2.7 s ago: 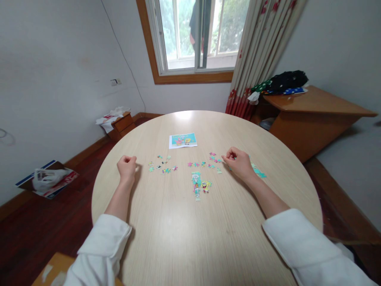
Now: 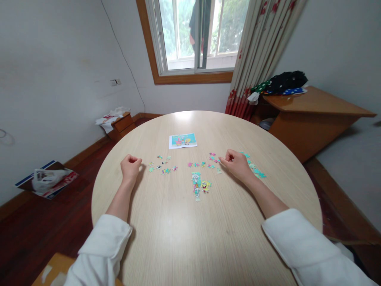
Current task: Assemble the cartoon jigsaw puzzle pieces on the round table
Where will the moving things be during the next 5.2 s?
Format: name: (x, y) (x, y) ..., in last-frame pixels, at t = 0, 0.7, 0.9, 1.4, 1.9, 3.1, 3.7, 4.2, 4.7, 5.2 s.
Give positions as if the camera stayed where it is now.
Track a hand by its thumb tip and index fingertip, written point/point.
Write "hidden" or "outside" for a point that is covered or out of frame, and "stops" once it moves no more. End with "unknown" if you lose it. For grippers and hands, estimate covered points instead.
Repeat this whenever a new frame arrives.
left hand: (140, 160)/(137, 162) (139, 159)/(136, 161) (139, 157)/(136, 162) (141, 157)/(136, 163) (145, 159)/(140, 163) (141, 159)/(140, 158) (151, 162)/(149, 162) (158, 166)/(157, 164) stops

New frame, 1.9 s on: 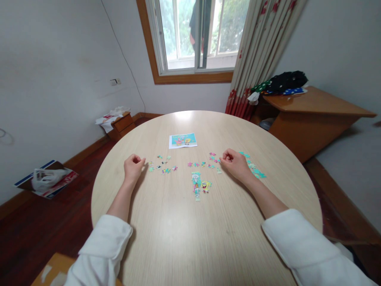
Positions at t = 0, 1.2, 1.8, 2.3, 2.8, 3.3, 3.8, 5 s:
black and pale blue jigsaw piece: (159, 167) (159, 167) (159, 167) (159, 167) (159, 167) (159, 166) (155, 160) (157, 159)
left hand: (145, 159)/(140, 163) (141, 159)/(140, 158) (151, 162)/(149, 162) (158, 166)/(157, 164) (158, 167)/(158, 166) (160, 167)/(158, 167) (157, 160)/(153, 160) (159, 163)/(156, 158)

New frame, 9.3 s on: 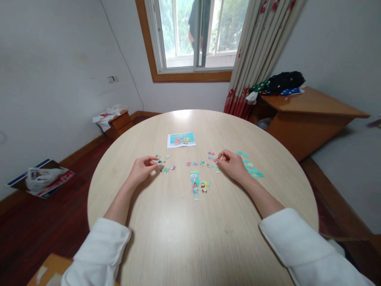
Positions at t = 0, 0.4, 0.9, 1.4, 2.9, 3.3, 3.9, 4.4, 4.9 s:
black and pale blue jigsaw piece: (159, 161) (159, 161) (159, 161) (158, 159) (158, 160) (158, 160) (158, 160) (158, 160) (173, 166)
left hand: (163, 165)/(159, 161) (162, 165)/(159, 160) (161, 164)/(158, 160) (159, 164)/(158, 159) (160, 164)/(159, 160) (160, 164)/(159, 160) (160, 164)/(159, 160) (161, 164)/(159, 160) (175, 170)/(173, 166)
right hand: (218, 161)/(219, 161) (218, 159)/(218, 159) (219, 156)/(221, 157) (219, 156)/(221, 157) (221, 159)/(222, 160) (223, 160)/(224, 160) (230, 161)/(230, 160) stops

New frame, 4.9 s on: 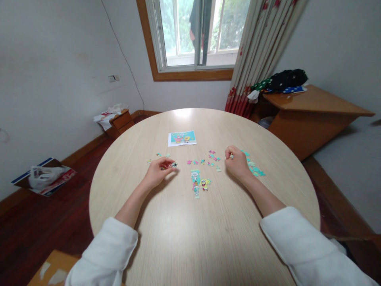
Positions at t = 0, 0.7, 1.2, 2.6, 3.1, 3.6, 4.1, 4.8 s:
black and pale blue jigsaw piece: (174, 164) (195, 169) stops
left hand: (176, 168)/(174, 165) (195, 173)/(194, 169) (195, 174)/(195, 169) (191, 172)/(191, 173) stops
right hand: (229, 161)/(229, 160) (198, 169)/(195, 171) (198, 171)/(197, 173) (198, 170)/(197, 174) (198, 171)/(196, 175) (197, 173)/(197, 176) (198, 172)/(196, 174) (197, 171)/(197, 172)

